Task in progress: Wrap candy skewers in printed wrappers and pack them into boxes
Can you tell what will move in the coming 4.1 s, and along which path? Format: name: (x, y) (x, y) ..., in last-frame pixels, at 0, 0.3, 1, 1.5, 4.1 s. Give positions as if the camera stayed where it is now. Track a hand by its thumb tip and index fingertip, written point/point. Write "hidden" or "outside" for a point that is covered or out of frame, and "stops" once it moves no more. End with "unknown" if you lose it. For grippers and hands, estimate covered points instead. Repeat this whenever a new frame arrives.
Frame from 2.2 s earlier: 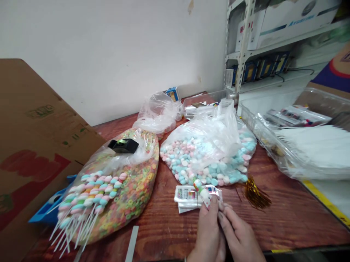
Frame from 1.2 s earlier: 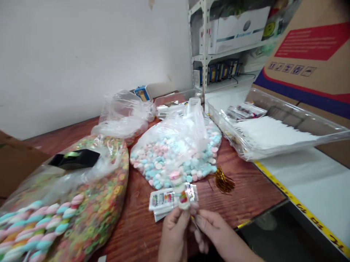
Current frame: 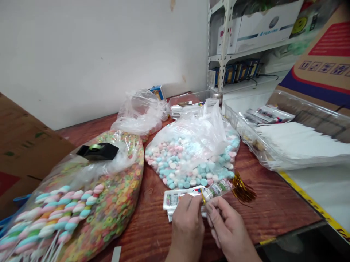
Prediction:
wrapped marshmallow skewer: (215, 190) (216, 189) (215, 181) (210, 181) hidden
left hand: (199, 203)/(204, 199) (201, 206)/(207, 197) (204, 206)/(207, 194) (202, 205)/(207, 194) (191, 194)/(197, 191)
right hand: (207, 206)/(208, 217) (210, 205)/(209, 211) (211, 204)/(210, 211) (209, 204)/(205, 204) unknown

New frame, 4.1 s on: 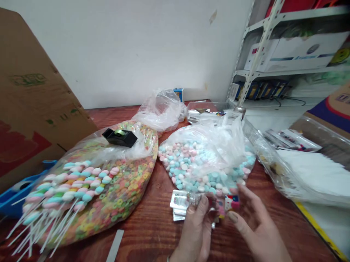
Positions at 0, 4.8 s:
printed clear wrapper: (214, 203) (188, 199)
left hand: (206, 197)/(212, 195) (194, 189)/(192, 193)

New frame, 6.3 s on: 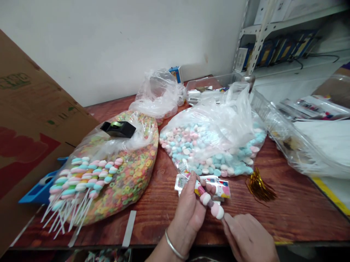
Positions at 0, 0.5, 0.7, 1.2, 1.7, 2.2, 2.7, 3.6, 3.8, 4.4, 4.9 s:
printed clear wrapper: (192, 182) (194, 181) (192, 177) (195, 182) (202, 186) (203, 185) (201, 178) (193, 186) (199, 187) stops
pastel marshmallow skewer: (206, 199) (209, 197) (205, 198) (208, 194) (210, 195) (207, 191) (203, 180) (199, 190) stops
left hand: (194, 171)/(200, 179) (196, 174)/(207, 184) (196, 175)/(207, 181) (195, 175)/(197, 171) (200, 177)/(211, 182) (204, 180)/(212, 185) (203, 181)/(210, 178) (197, 175)/(200, 180) (203, 181)/(213, 186) (199, 180)/(203, 182) (195, 177)/(199, 180)
right hand: (226, 227)/(221, 220) (226, 218)/(226, 226) (222, 227)/(218, 221) (226, 207)/(226, 221) (224, 221)/(219, 220) (220, 214)/(217, 216) (223, 206)/(220, 216) (222, 220)/(217, 221) (221, 211)/(216, 215) (223, 209)/(220, 221) (223, 208)/(218, 222)

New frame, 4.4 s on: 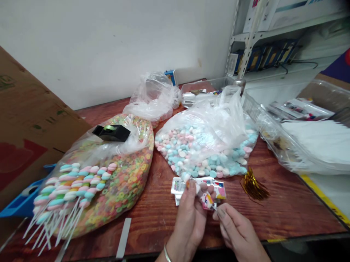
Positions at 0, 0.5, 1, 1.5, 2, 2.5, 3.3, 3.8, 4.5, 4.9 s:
printed clear wrapper: (198, 191) (196, 191) (199, 191) (195, 191) (199, 184) (201, 183) (210, 191) (205, 185) (229, 183) (222, 176)
pastel marshmallow skewer: (198, 191) (197, 193) (199, 191) (195, 191) (199, 184) (201, 183) (210, 191) (205, 185) (229, 183) (222, 176)
left hand: (195, 182)/(200, 185) (191, 180)/(196, 183) (200, 186)/(208, 190) (194, 181)/(198, 184) (206, 188)/(209, 181) unknown
right hand: (219, 211)/(217, 224) (220, 210)/(215, 224) (219, 213)/(216, 203) (225, 200)/(222, 208) (216, 208)/(211, 208) (219, 200)/(212, 198) (230, 214)/(222, 223) (255, 199)/(252, 207) (221, 201)/(218, 209) (220, 197)/(216, 197)

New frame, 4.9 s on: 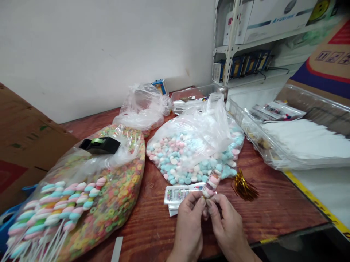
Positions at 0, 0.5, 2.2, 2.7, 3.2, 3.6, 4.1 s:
printed clear wrapper: hidden hidden (198, 189) (197, 191) (196, 194) (191, 193) (203, 195)
left hand: (205, 197)/(207, 197) (203, 203)/(209, 194) unknown

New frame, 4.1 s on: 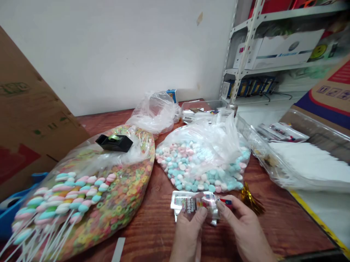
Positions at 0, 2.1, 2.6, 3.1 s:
printed clear wrapper: (207, 205) hidden hidden outside
right hand: (217, 205)/(213, 199) outside (23, 260)/(36, 256) (31, 252)/(32, 251)

